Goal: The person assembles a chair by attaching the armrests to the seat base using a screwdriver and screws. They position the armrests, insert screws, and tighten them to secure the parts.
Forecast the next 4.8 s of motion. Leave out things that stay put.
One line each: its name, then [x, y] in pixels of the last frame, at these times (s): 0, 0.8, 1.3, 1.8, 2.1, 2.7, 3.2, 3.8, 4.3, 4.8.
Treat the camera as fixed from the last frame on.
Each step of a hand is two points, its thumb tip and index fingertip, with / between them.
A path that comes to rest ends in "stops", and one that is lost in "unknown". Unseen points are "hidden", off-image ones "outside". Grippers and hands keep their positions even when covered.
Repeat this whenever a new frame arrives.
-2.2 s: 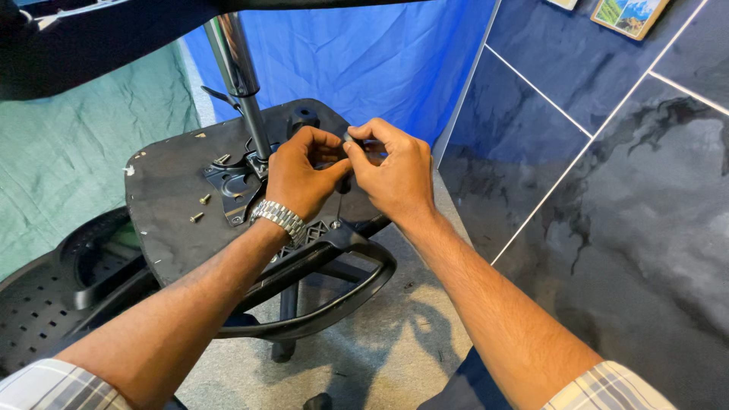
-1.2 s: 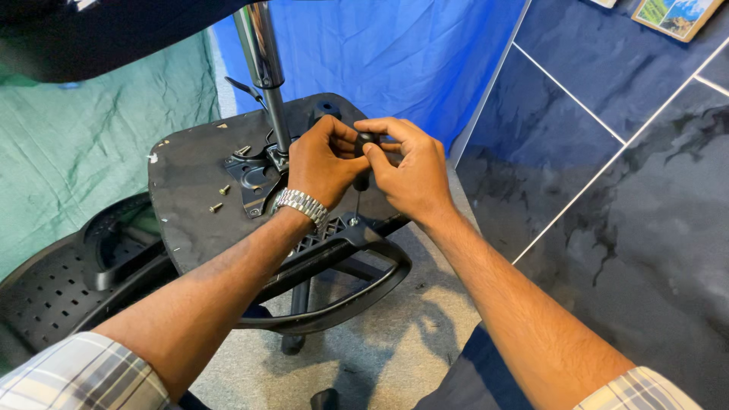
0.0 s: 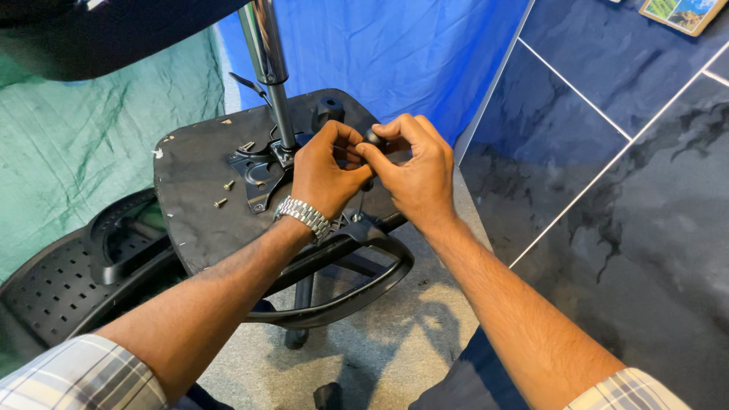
left hand: [375, 156]/[358, 144] [370, 157]/[371, 132] [374, 161]/[370, 137] [378, 157]/[389, 117] [381, 157]/[391, 117] [376, 167]/[383, 129] [376, 155]/[359, 136] [376, 159]/[354, 149] [374, 160]/[369, 144] [376, 160]/[360, 148]
right hand: [363, 146]/[378, 135] [373, 145]/[378, 125] [370, 145]/[380, 129] [376, 136]/[392, 120] [377, 132]/[392, 120] [372, 145]/[386, 133] [365, 144]/[384, 137] [368, 142]/[374, 131] [366, 147]/[382, 136] [366, 150]/[376, 133]

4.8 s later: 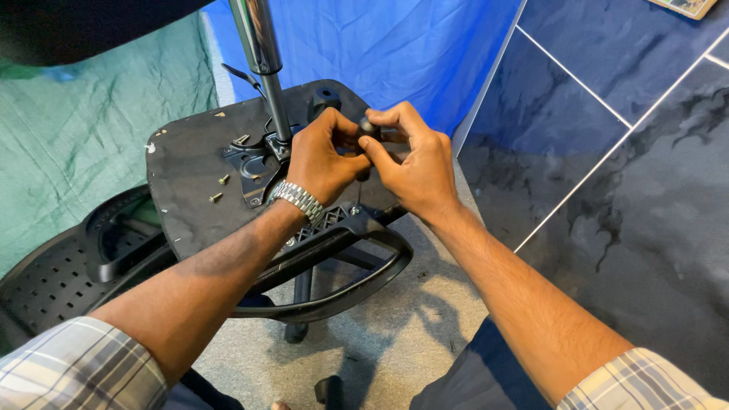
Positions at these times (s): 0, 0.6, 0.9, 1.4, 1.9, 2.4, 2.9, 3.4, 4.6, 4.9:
left hand: [371, 149]/[354, 138] [378, 148]/[346, 140] [376, 149]/[351, 140] [378, 150]/[369, 132] [374, 150]/[365, 133] [372, 151]/[368, 127] [373, 147]/[350, 133] [373, 153]/[359, 134] [337, 220]/[313, 192] [333, 219]/[311, 196]
right hand: [360, 138]/[370, 121] [368, 140]/[363, 115] [366, 143]/[364, 119] [365, 133]/[379, 121] [362, 132]/[385, 124] [370, 137]/[370, 108] [374, 138]/[362, 113] [370, 145]/[372, 120] [372, 133]/[374, 105] [375, 130]/[383, 103]

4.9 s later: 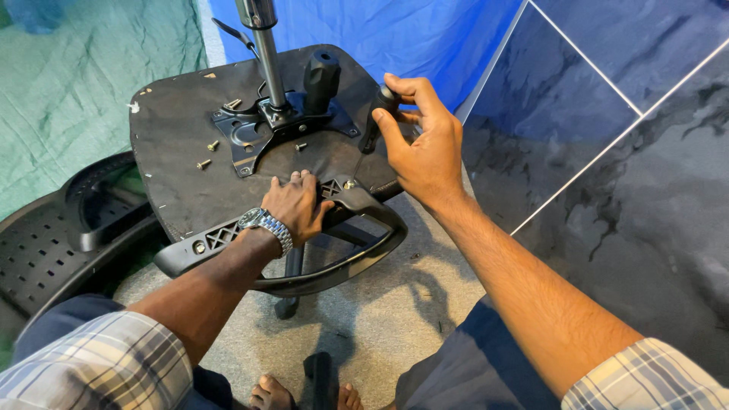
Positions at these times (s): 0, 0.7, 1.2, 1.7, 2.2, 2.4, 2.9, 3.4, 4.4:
left hand: [330, 204]/[306, 179] [350, 175]/[332, 131] [372, 113]/[366, 90] [373, 112]/[355, 82] [371, 115]/[369, 87] [375, 113]/[357, 80] [371, 108]/[359, 80] [370, 114]/[350, 70] [367, 113]/[350, 62]
right hand: [377, 109]/[387, 80] [365, 96]/[380, 77] [366, 95]/[383, 71] [361, 95]/[382, 82] [377, 90]/[375, 72] [366, 91]/[376, 78] [364, 89]/[360, 68] [348, 95]/[380, 85] [351, 91]/[381, 76]

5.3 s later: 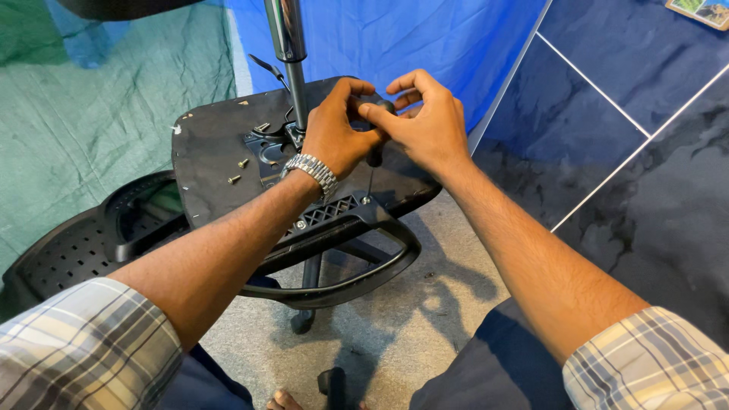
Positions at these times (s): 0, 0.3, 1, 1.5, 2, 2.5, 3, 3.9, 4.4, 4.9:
black-handled screwdriver: [377, 143] [379, 141] [387, 140] [391, 143] [395, 144] [395, 144] [392, 144] [390, 147] stops
silver screw: [366, 199] [367, 198] [377, 195] [380, 192] [379, 192] [382, 193] stops
left hand: [384, 128]/[367, 91] [382, 130]/[369, 88] [389, 132]/[379, 95] [391, 132]/[380, 103] [400, 135]/[383, 116] [397, 135]/[385, 113] [395, 133]/[384, 112] [392, 132]/[383, 112] [394, 137]/[378, 115] [392, 139]/[370, 91]
right hand: [367, 111]/[393, 94] [383, 110]/[378, 86] [393, 117]/[388, 88] [385, 114]/[397, 74] [386, 110]/[403, 103] [401, 109]/[398, 89] [389, 110]/[403, 82] [386, 119]/[386, 90] [373, 120]/[393, 111] [390, 118]/[384, 96]

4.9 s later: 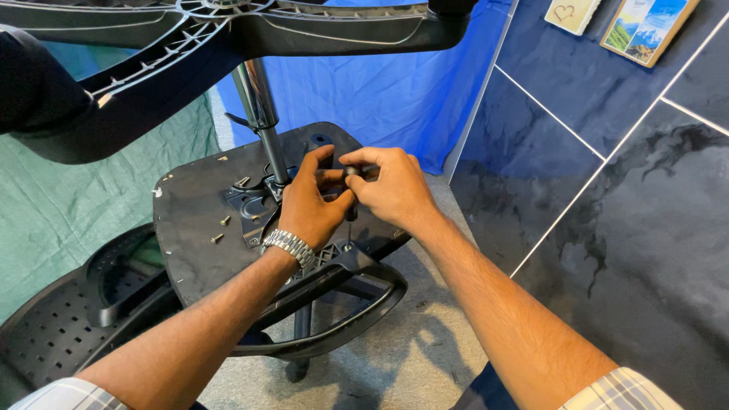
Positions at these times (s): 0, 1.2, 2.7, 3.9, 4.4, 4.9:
left hand: [353, 191]/[330, 149] [356, 187]/[337, 169] [355, 187]/[345, 170] [353, 183]/[333, 157] stops
right hand: [348, 175]/[342, 154] [340, 176]/[358, 167] [343, 176]/[349, 154] [341, 174]/[348, 159] [332, 174]/[353, 154] [334, 179]/[354, 168]

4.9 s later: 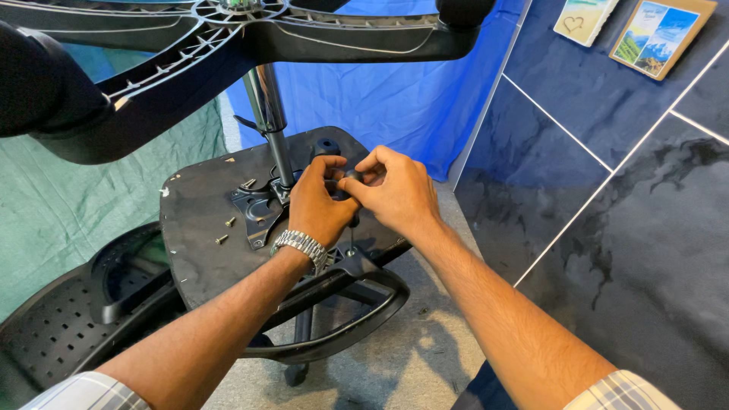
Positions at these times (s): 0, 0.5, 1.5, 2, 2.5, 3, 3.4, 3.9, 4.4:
right hand: [343, 184]/[362, 173] [354, 179]/[356, 164] [342, 188]/[365, 173] [345, 185]/[358, 171] [353, 177]/[352, 157] [343, 186]/[362, 169] [350, 184]/[361, 167] [351, 183]/[350, 157] [347, 184]/[360, 171]

